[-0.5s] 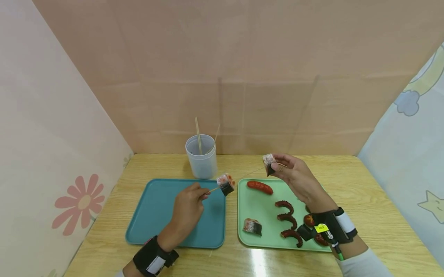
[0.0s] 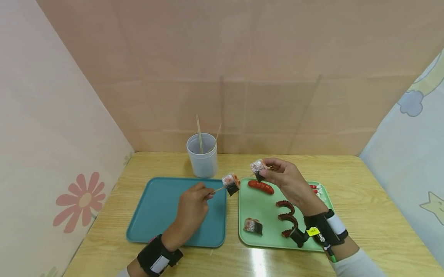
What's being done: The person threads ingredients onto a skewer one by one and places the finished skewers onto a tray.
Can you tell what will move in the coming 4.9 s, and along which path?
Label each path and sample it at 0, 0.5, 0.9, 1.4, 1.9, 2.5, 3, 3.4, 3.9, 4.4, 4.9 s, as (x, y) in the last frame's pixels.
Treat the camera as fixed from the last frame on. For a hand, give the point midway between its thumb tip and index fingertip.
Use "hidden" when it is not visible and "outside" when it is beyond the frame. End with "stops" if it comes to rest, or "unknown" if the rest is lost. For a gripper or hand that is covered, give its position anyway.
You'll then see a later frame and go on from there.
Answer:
wooden skewer: (240, 180) (241, 181) (235, 178) (232, 177) (231, 178) (235, 178) (236, 180) (240, 179) (239, 181) (215, 183) (186, 180)
toy fish chunk: (231, 184) (234, 183) (228, 182) (225, 181) (225, 181) (226, 182) (227, 183) (231, 183) (229, 185) (204, 186) (177, 183)
toy fish chunk: (259, 170) (245, 176) (239, 175) (236, 174) (236, 175) (238, 177) (239, 179) (244, 178) (241, 179) (216, 183) (187, 179)
toy fish chunk: (253, 226) (253, 226) (253, 226) (252, 227) (259, 180) (272, 165) (268, 168) (262, 172) (254, 175) (228, 180) (199, 176)
left hand: (214, 195) (216, 195) (209, 194) (207, 192) (207, 192) (208, 193) (207, 193) (212, 193) (209, 195) (182, 196) (158, 192)
right hand: (264, 169) (252, 176) (248, 198) (253, 230) (263, 177) (278, 160) (274, 166) (267, 168) (259, 171) (243, 197) (229, 208)

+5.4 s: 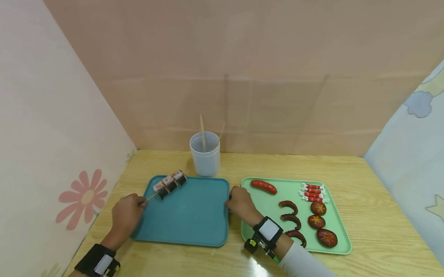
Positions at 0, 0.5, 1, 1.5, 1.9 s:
wooden skewer: (166, 187) (157, 199) (152, 205) (152, 204) hidden
toy fish chunk: (162, 190) (160, 197) (154, 201) stops
toy fish chunk: (171, 184) (166, 189) (158, 191) stops
toy fish chunk: (180, 178) (171, 182) (163, 183) stops
left hand: (146, 205) (148, 220) (143, 229) (151, 210) (190, 158)
right hand: (233, 207) (235, 207) (235, 208) (231, 205) (217, 149)

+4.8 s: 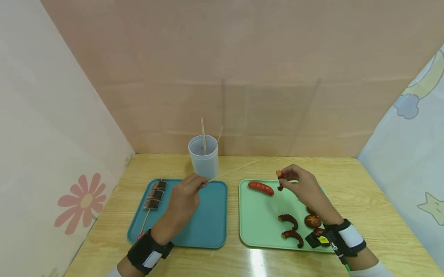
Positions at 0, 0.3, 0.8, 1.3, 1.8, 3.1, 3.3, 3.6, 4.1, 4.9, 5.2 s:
wooden skewer: (230, 172) (238, 175) (239, 176) (239, 178) (239, 180) (229, 173) (229, 173) (231, 173) (234, 175) (240, 180) (240, 180)
toy octopus tentacle: (280, 179) (274, 167) (266, 168) (264, 169) (255, 174) (221, 179) (222, 179) (223, 179) (226, 180) (230, 185) (230, 184)
toy octopus tentacle: (289, 219) (289, 219) (289, 219) (289, 219) (289, 219) (286, 217) (286, 218) (289, 213) (274, 175) (268, 171) (265, 172)
right hand: (284, 181) (277, 169) (271, 169) (267, 172) (257, 179) (287, 221) (288, 223) (286, 213) (277, 172) (271, 169) (269, 171)

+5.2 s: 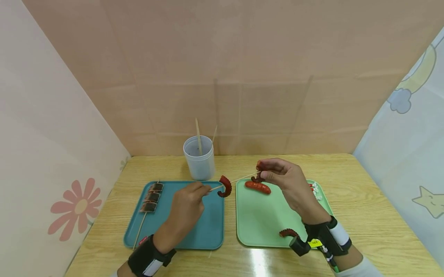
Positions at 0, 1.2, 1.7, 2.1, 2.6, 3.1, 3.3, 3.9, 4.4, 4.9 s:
wooden skewer: (236, 180) (235, 180) (215, 173) (217, 174) (219, 176) (233, 188) (234, 189) stops
toy octopus tentacle: (226, 185) (228, 184) (209, 179) (210, 181) (213, 183) (224, 190) (224, 191) stops
toy octopus tentacle: (260, 172) (242, 178) (222, 172) (223, 172) (225, 174) (238, 183) (238, 186) stops
toy octopus tentacle: (289, 232) (289, 232) (291, 234) (289, 233) (286, 214) (272, 179) (269, 178) (260, 179) (257, 178) (251, 182)
left hand: (207, 193) (207, 193) (190, 189) (192, 190) (193, 191) (204, 196) (205, 197) stops
right hand: (264, 170) (248, 181) (284, 228) (287, 241) (284, 216) (274, 180) (271, 178) (262, 180) (259, 180) (255, 183)

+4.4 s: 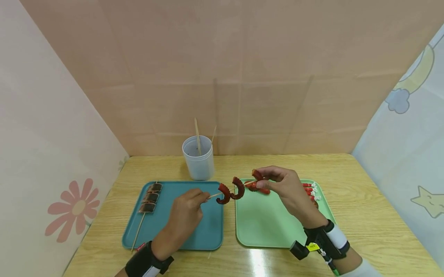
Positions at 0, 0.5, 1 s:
toy octopus tentacle: (258, 178) (252, 182) (246, 181)
left hand: (206, 200) (205, 201) (199, 205)
right hand: (259, 180) (255, 183) (248, 184)

